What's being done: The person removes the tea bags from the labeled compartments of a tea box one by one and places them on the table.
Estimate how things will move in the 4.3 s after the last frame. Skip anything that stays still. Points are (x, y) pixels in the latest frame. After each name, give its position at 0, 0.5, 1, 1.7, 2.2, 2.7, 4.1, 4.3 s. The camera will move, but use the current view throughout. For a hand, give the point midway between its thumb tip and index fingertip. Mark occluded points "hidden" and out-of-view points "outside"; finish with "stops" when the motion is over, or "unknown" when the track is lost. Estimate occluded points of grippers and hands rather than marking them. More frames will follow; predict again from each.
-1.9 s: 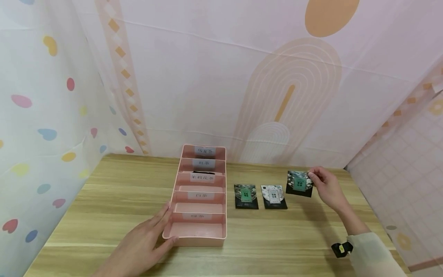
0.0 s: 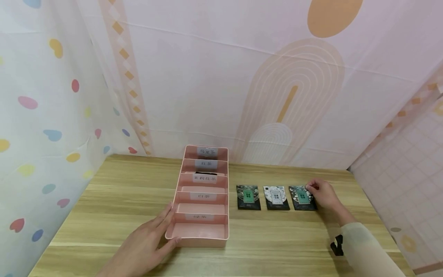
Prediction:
right hand: (296, 187) (295, 187) (296, 186) (298, 180) (294, 176) (282, 175) (226, 168) (219, 168)

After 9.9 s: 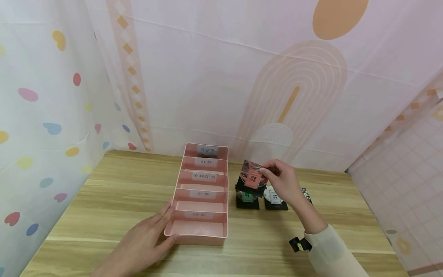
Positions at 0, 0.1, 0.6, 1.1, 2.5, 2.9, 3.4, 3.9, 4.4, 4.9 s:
red-label tea bag: (252, 178) (253, 180) (253, 194) (254, 207) (249, 226) stops
right hand: (250, 170) (250, 172) (250, 185) (249, 197) (243, 213) (242, 215) (242, 216) (242, 215) (244, 206) (244, 194)

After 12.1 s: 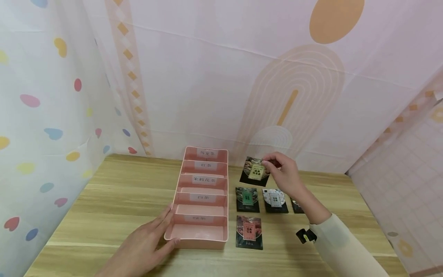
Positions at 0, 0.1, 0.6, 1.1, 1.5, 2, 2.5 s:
yellow-label tea bag: (255, 172) (259, 173) (273, 183) (282, 200) (285, 216) (283, 226) (283, 231)
right hand: (251, 162) (254, 164) (268, 173) (277, 189) (277, 202) (273, 212) (272, 217)

